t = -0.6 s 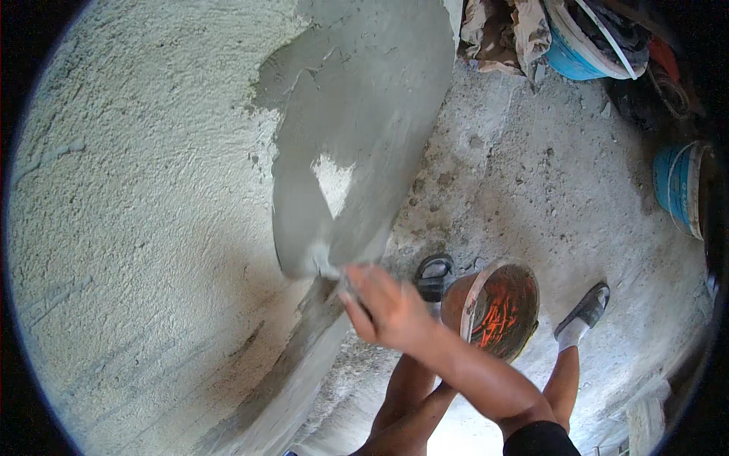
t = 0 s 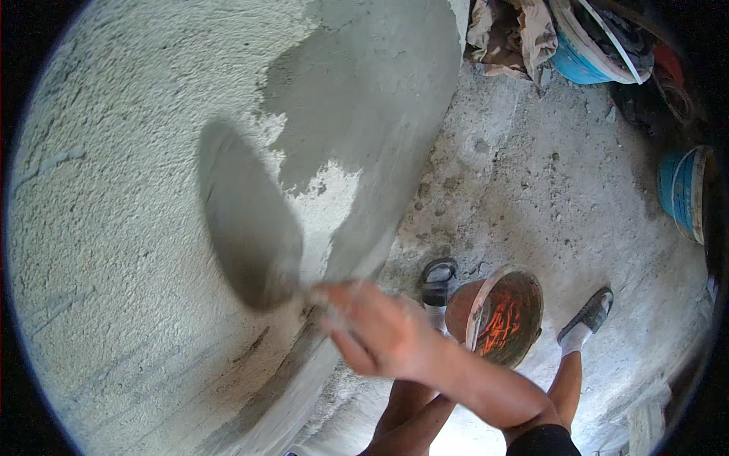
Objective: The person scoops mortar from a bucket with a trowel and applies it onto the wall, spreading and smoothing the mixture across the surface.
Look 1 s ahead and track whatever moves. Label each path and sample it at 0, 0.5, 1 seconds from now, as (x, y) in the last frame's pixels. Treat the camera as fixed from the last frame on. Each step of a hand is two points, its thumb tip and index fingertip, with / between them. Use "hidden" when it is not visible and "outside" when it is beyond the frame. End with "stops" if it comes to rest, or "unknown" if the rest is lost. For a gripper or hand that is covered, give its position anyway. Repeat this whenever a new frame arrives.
metal trowel: (260, 237) (293, 275) (560, 342)
orange mortar bucket: (497, 316) (497, 318) (492, 332)
left hand: (485, 349)/(477, 345) (475, 354)/(467, 347) (471, 359)/(468, 356)
right hand: (346, 316)/(337, 288) (358, 334)/(351, 303) (556, 383)/(565, 362)

